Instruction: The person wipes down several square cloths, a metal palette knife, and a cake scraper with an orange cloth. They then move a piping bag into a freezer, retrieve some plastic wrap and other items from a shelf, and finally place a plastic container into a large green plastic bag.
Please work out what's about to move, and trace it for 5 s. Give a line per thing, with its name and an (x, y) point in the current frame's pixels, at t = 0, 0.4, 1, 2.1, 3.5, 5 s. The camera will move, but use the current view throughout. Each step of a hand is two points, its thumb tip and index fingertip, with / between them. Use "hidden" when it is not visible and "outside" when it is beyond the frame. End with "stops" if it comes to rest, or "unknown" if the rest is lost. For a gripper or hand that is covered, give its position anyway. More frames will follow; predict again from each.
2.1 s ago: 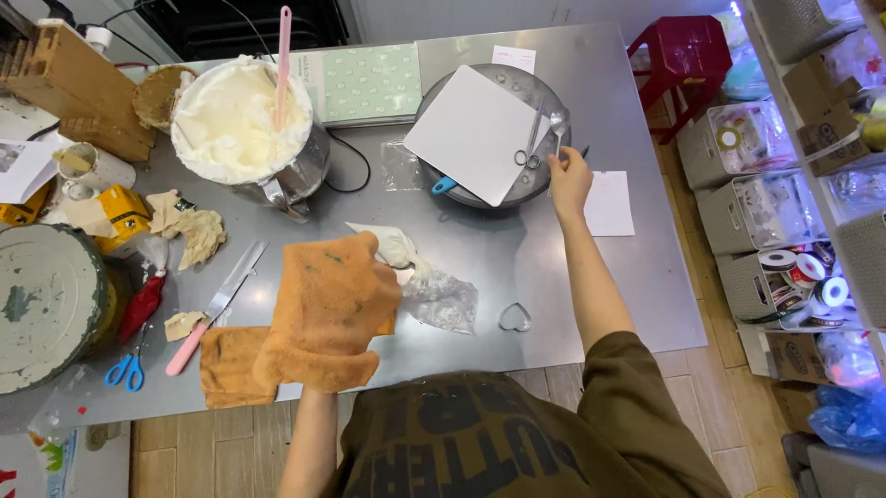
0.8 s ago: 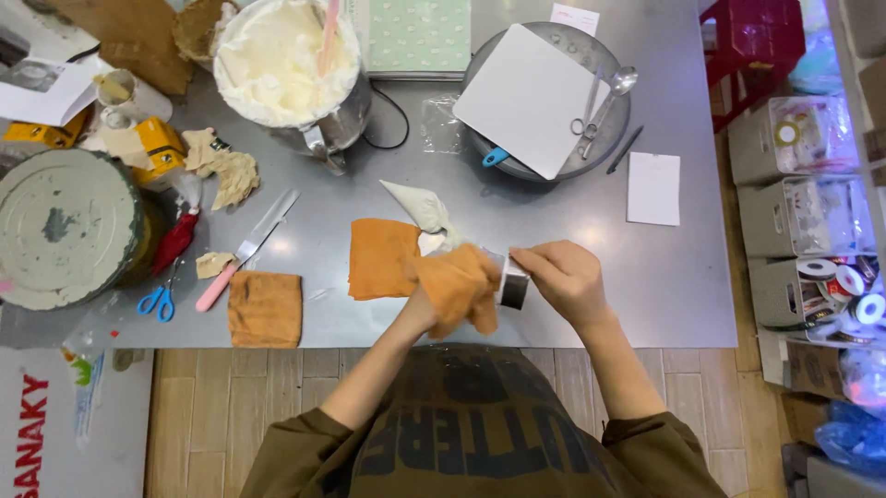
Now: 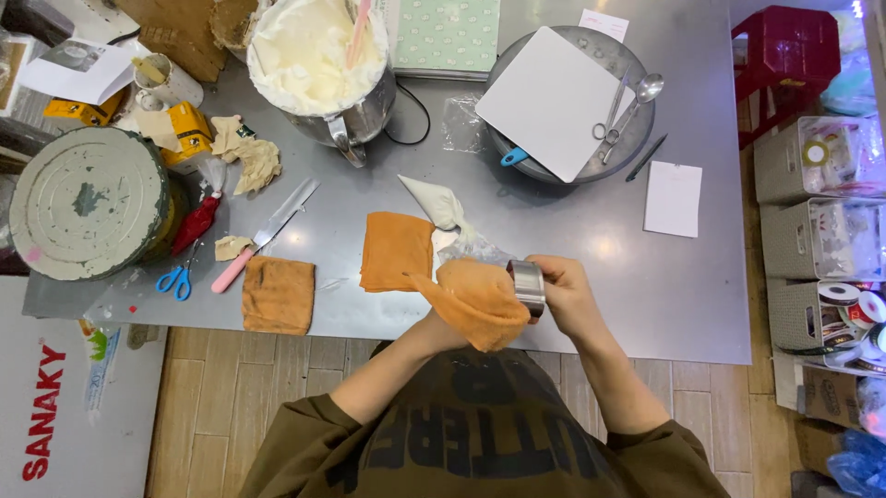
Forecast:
orange wiping cloth: (478, 302) (479, 303) (448, 289) (472, 292) (474, 279) (468, 293)
heart-shaped metal cutter: (526, 286) (527, 294) (558, 291) (525, 291) (534, 279) (520, 276)
left hand: (517, 311)/(512, 303) (516, 317)/(513, 304) (493, 289)/(482, 279) (513, 313)/(495, 301) (506, 276)/(502, 290) (516, 279)/(506, 268)
right hand: (520, 283)/(511, 282) (518, 281)/(520, 271) (561, 259)/(561, 264) (526, 260)/(541, 267) (545, 259)/(538, 251) (522, 258)/(525, 261)

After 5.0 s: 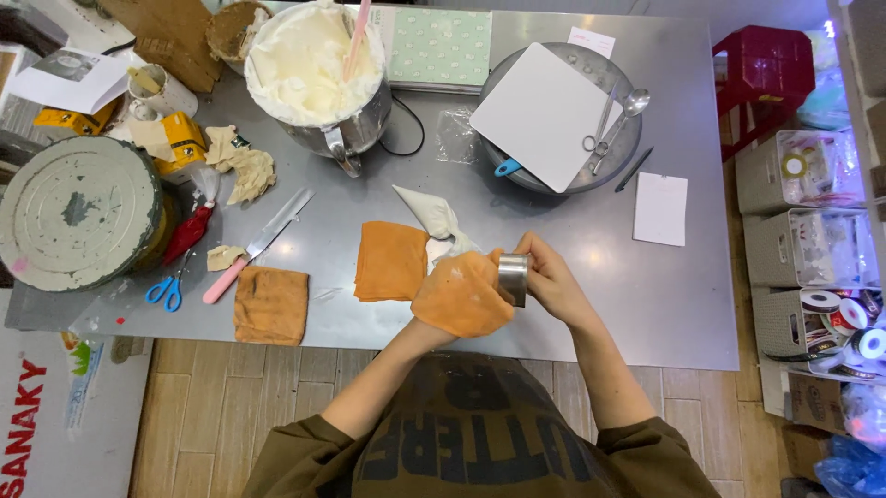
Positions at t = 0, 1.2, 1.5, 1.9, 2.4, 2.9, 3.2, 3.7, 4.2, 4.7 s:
orange wiping cloth: (462, 295) (239, 312) (233, 346) (65, 317) (196, 307) (251, 343) (337, 340) (554, 321) (532, 307) (532, 307)
heart-shaped metal cutter: (512, 278) (548, 116) stops
piping bag of white cream: (440, 221) (440, 221) (440, 221) (440, 221) (440, 221) (440, 221) (440, 221) (449, 244) (470, 220) outside
left hand: (510, 280)/(499, 269) (236, 299)/(267, 279) (188, 329)/(225, 317) (62, 336)/(95, 307) (145, 278)/(193, 269) (311, 319)/(333, 301) (357, 321)/(392, 313) (436, 245)/(442, 208) (428, 238)/(414, 210) (99, 487)/(96, 450)
right hand: (514, 260)/(517, 263) (363, 290)/(339, 281) (339, 278)/(333, 275) (298, 292)/(296, 292) (326, 254)/(310, 252) (313, 314)/(304, 297) (421, 334)/(423, 303) (573, 323)/(594, 309) (535, 312)/(544, 300) (350, 110)/(342, 126)

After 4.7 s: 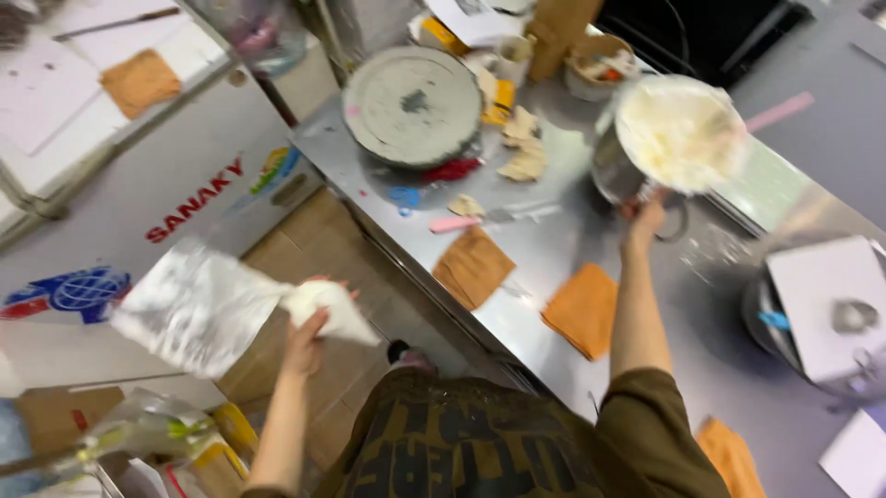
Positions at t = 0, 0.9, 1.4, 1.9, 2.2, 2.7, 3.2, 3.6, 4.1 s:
piping bag of white cream: (270, 304) (33, 225) (31, 230) (51, 197) outside outside outside outside outside
metal mixing bowl of cream: (670, 141) (434, 79) (167, 78) (182, 106) (142, 106) (17, 140) outside outside outside
left hand: (326, 315)/(326, 283) (88, 233)/(112, 223) (49, 223)/(69, 218) (74, 193)/(101, 195) outside outside outside outside (0, 236)/outside
right hand: (672, 187)/(645, 191) (529, 164)/(499, 197) (268, 71)/(273, 123) (241, 83)/(244, 126) (215, 96)/(225, 140) (113, 117)/(126, 160) outside outside/(3, 274) (45, 184)/(49, 195)

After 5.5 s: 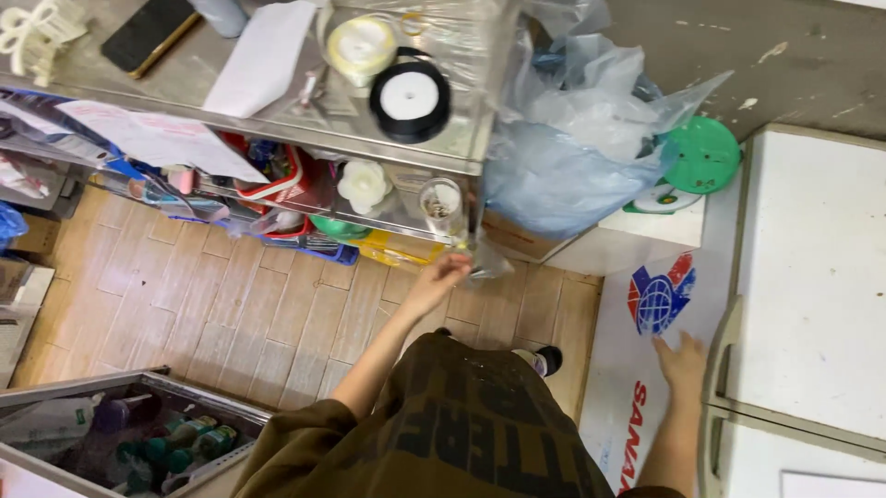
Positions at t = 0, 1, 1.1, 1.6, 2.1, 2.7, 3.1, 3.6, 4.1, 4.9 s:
clear plastic cup: (442, 205) (321, 110) (313, 105) (282, 90) stops
Oreo cardboard box: hidden (460, 117) (460, 117) (439, 128) (432, 136) (427, 144) (387, 142) (376, 139) stops
white fluffy wad: hidden hidden hidden hidden hidden (441, 152) (450, 174) (516, 262) (540, 281) (593, 285)
clear plastic bag: hidden hidden hidden hidden hidden (430, 107) (430, 107) (430, 107) (406, 148) (525, 253)
left hand: (468, 270)/(471, 259) (374, 148)/(330, 120) (365, 141)/(323, 114) (399, 177)/(391, 160) (397, 153)/(394, 129) (388, 150)/(398, 151) (423, 192)/(408, 138) (452, 290)/(469, 256) (403, 133)/(383, 116) (430, 176)/(429, 145)
right hand: (649, 328)/(682, 318) (461, 219)/(461, 208) (458, 217)/(458, 205) (459, 138)/(475, 112) (455, 133)/(457, 131) (426, 198)/(432, 197) (417, 226)/(417, 219) (512, 238)/(498, 229) (524, 244)/(517, 223) (556, 280)/(571, 226)

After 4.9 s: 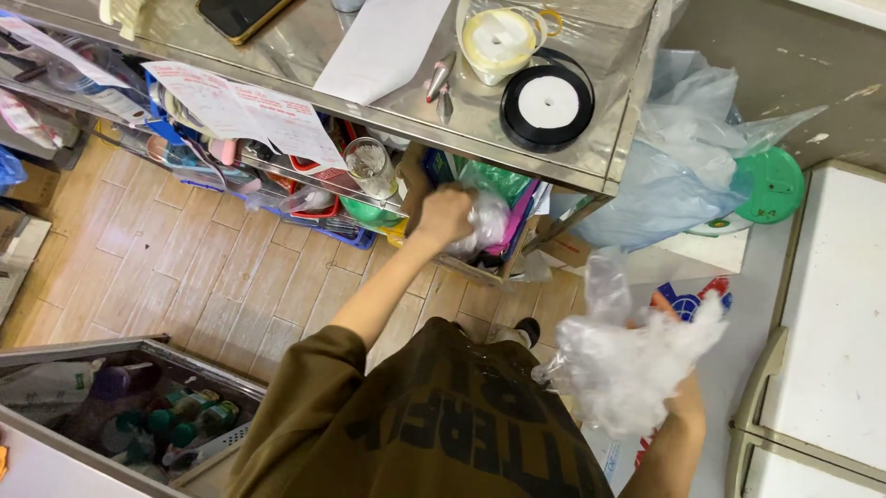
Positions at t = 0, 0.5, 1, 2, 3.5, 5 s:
white fluffy wad: (648, 362) (580, 359) (527, 353) (737, 331) (479, 236) hidden
clear plastic bag: (588, 332) (528, 314) (491, 332) (598, 328) (449, 285) hidden
crumpled clear plastic bundle: (483, 221) (402, 192) (517, 263) (689, 305) (409, 180) hidden
green plastic bag: (494, 180) (494, 180) (494, 180) (474, 203) (405, 344) (454, 284)
left hand: (471, 227)/(472, 195) (354, 210)/(340, 197) (465, 289)/(482, 251) (457, 246)/(464, 242) (397, 316)/(406, 288) (445, 272)/(439, 245)
right hand: (628, 369)/(637, 306) (585, 375)/(577, 282) (541, 344)/(546, 270) (667, 315)/(707, 286) (512, 211)/(527, 191) (449, 332)/(474, 272)

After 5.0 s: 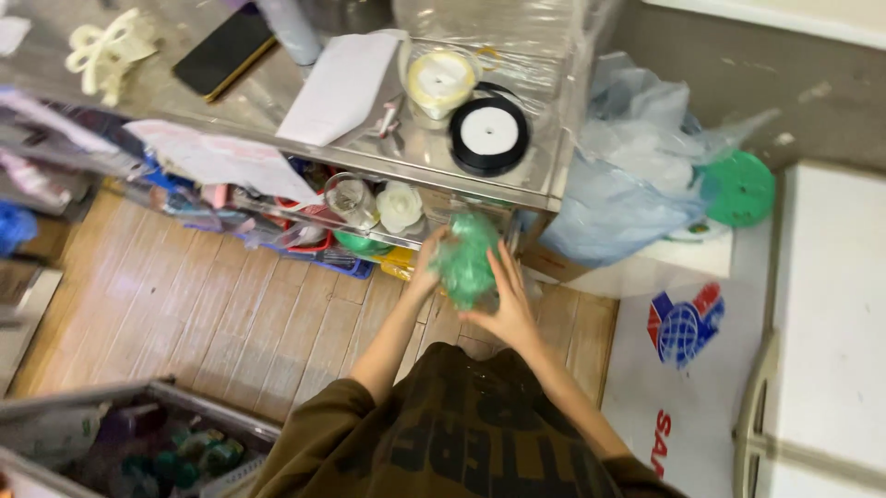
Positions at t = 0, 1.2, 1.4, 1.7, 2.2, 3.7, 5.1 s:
green plastic bag: (467, 259) outside outside outside outside (255, 392) outside
red basket with white rim: hidden (356, 338) (356, 338) (356, 338) (356, 338) (257, 246) (134, 475)
red basket of small tools: hidden hidden hidden hidden hidden (266, 238) (318, 226)
left hand: (459, 250)/(454, 225) outside outside outside outside (261, 363)/(267, 358) outside/(174, 465)
right hand: (461, 306)/(487, 247) outside outside (363, 448)/(351, 447) outside (277, 283)/(279, 281) (301, 260)/(304, 253)

